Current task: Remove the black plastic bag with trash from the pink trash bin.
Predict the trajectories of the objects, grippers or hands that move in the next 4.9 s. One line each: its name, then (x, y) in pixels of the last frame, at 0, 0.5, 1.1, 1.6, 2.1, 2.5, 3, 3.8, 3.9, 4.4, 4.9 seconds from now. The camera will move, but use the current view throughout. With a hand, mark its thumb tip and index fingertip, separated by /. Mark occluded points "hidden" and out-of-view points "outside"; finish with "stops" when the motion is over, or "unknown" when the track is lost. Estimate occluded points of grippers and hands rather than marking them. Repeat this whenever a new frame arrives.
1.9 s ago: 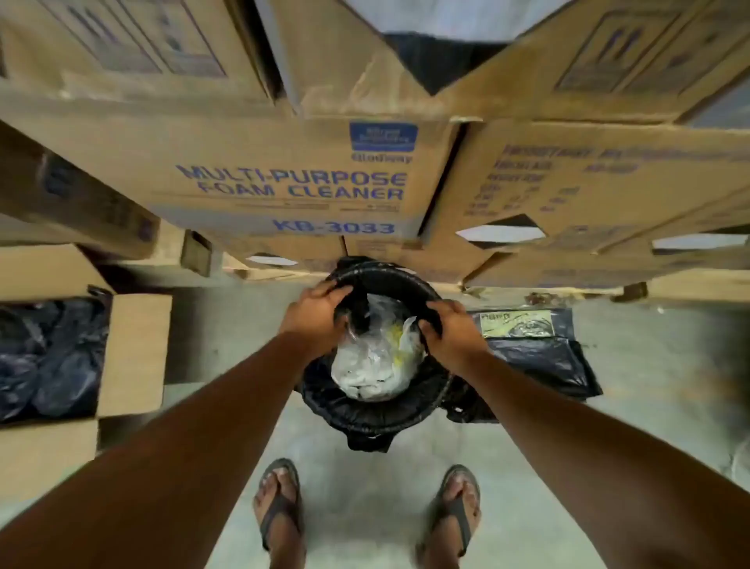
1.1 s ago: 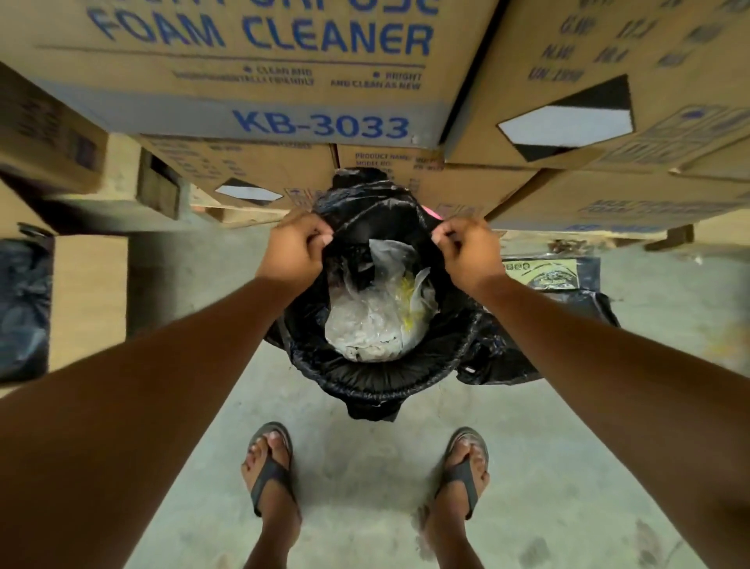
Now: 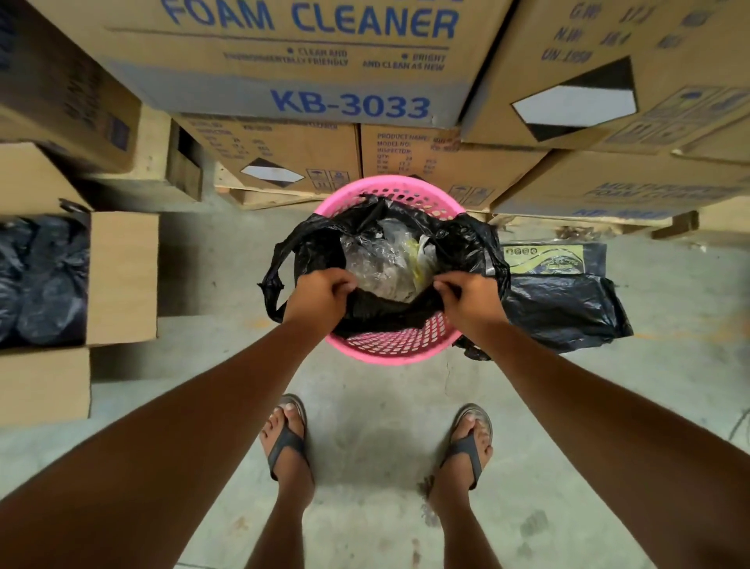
black plastic bag with trash: (387, 265) (388, 288) (387, 289) (408, 282) (398, 271) (390, 266) (387, 262) (388, 272) stops
left hand: (347, 284)/(355, 282) (305, 277)/(303, 275) (324, 282)/(272, 248) (371, 253)/(352, 222) (368, 223)/(373, 217) (359, 214)/(362, 212) (350, 215)/(361, 205) (381, 241)/(378, 231) (382, 243)/(380, 232) (383, 243)/(381, 225) (380, 236)/(374, 220)
right hand: (441, 284)/(436, 280) (484, 273)/(482, 264) (470, 275)/(484, 241) (467, 258)/(468, 237) (447, 230)/(449, 229) (422, 217)/(430, 211) (436, 228)/(428, 205) (397, 246)/(400, 227) (403, 234)/(405, 228) (400, 224)/(404, 226) (404, 254)/(398, 225)

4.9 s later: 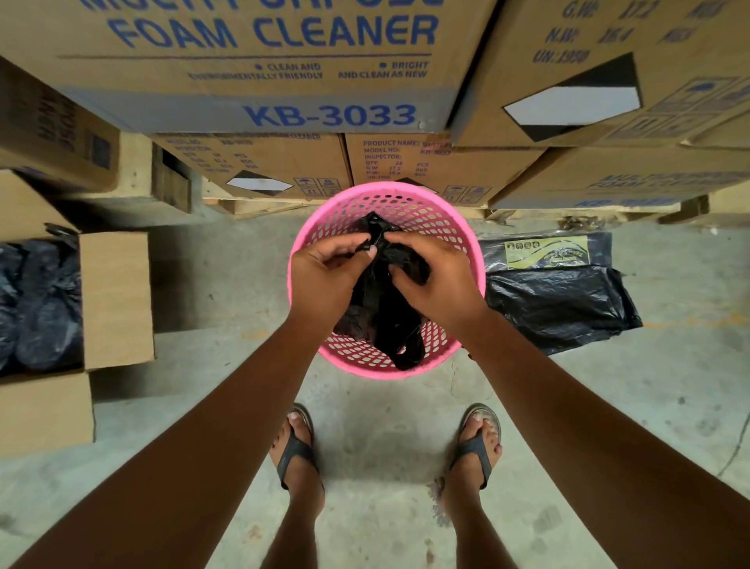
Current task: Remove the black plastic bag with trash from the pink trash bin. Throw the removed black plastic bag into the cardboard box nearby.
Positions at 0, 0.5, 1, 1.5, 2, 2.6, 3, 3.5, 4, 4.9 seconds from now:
black plastic bag with trash: (382, 293) (383, 297) (386, 289) (382, 280) (378, 287) (360, 275) (335, 269) (88, 296) outside outside
left hand: (370, 252)/(363, 235) (364, 257)/(364, 252) (367, 247)/(366, 239) (331, 259)/(328, 251) (353, 254)/(350, 241) (287, 308)/(267, 278) (103, 364)/(46, 311) outside outside (431, 328)/(390, 279)
right hand: (397, 268)/(389, 238) (399, 274)/(393, 257) (395, 246)/(395, 235) (440, 250)/(440, 243) (378, 262)/(375, 240) (370, 262)/(357, 232) outside outside outside (554, 278)/(543, 282)

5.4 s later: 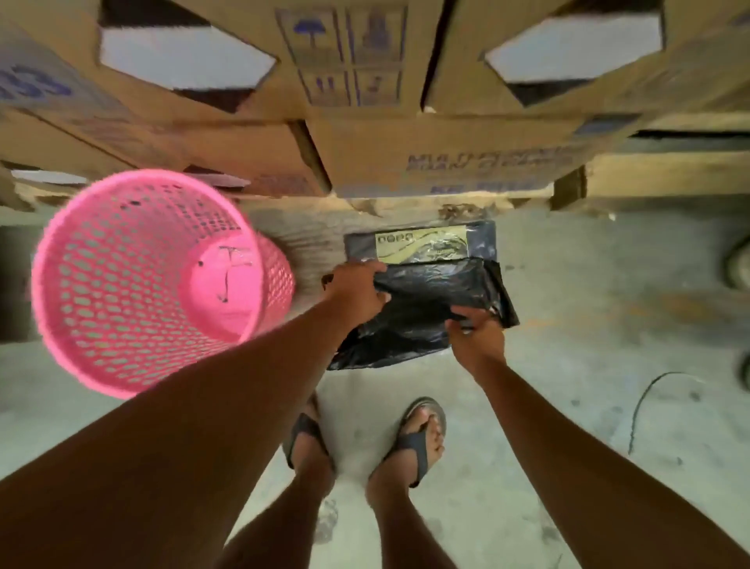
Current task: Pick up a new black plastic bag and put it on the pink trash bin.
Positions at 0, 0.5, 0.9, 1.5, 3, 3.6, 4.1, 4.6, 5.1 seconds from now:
new empty black plastic bag: (416, 311) (412, 299) (396, 322) (54, 347) (161, 303) (134, 323) (131, 320) (123, 287) (154, 233)
left hand: (390, 298)/(385, 269) (375, 310)/(390, 275) (365, 330)/(387, 265) outside (71, 287)/(89, 288) (35, 382)/(70, 333) (18, 288)/(46, 296) outside/(24, 228) (55, 214)/(75, 183)
right hand: (447, 324)/(449, 313) (430, 319)/(432, 302) (448, 327)/(448, 299) (64, 320)/(48, 305) (200, 260)/(235, 288) (225, 281)/(191, 285) (196, 267)/(162, 235) (202, 240)/(180, 224) (222, 193)/(208, 168)

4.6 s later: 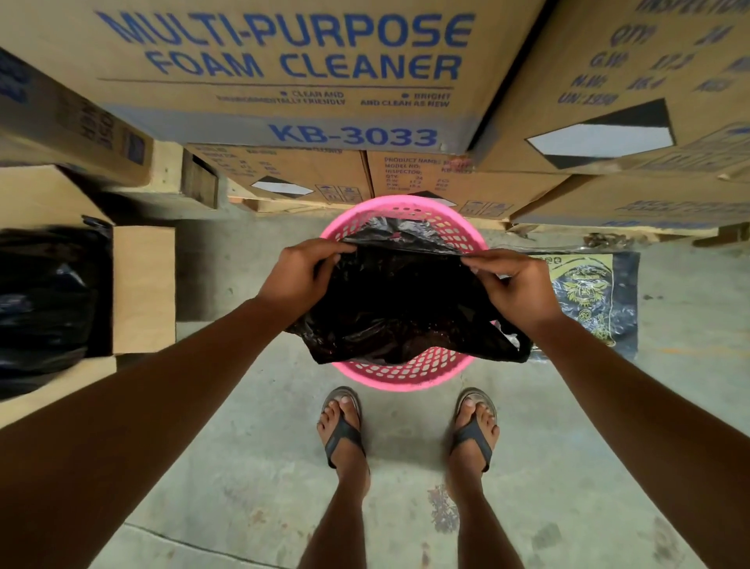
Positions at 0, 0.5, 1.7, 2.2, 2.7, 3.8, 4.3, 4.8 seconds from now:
new empty black plastic bag: (404, 299) (394, 251) (404, 270) (402, 277) (404, 293) (404, 299) stops
left hand: (333, 258)/(351, 247) (334, 231)/(345, 206) (361, 310)/(307, 266) (364, 342)/(354, 310) (342, 408)/(345, 374) (360, 406)/(357, 381) (378, 317)/(317, 282) (365, 323)/(343, 275)
right hand: (482, 269)/(468, 255) (479, 228)/(461, 204) (497, 277)/(500, 269) (478, 339)/(475, 305) (471, 383)/(478, 361) (478, 395)/(474, 378) (444, 326)/(505, 286) (452, 323)/(481, 273)

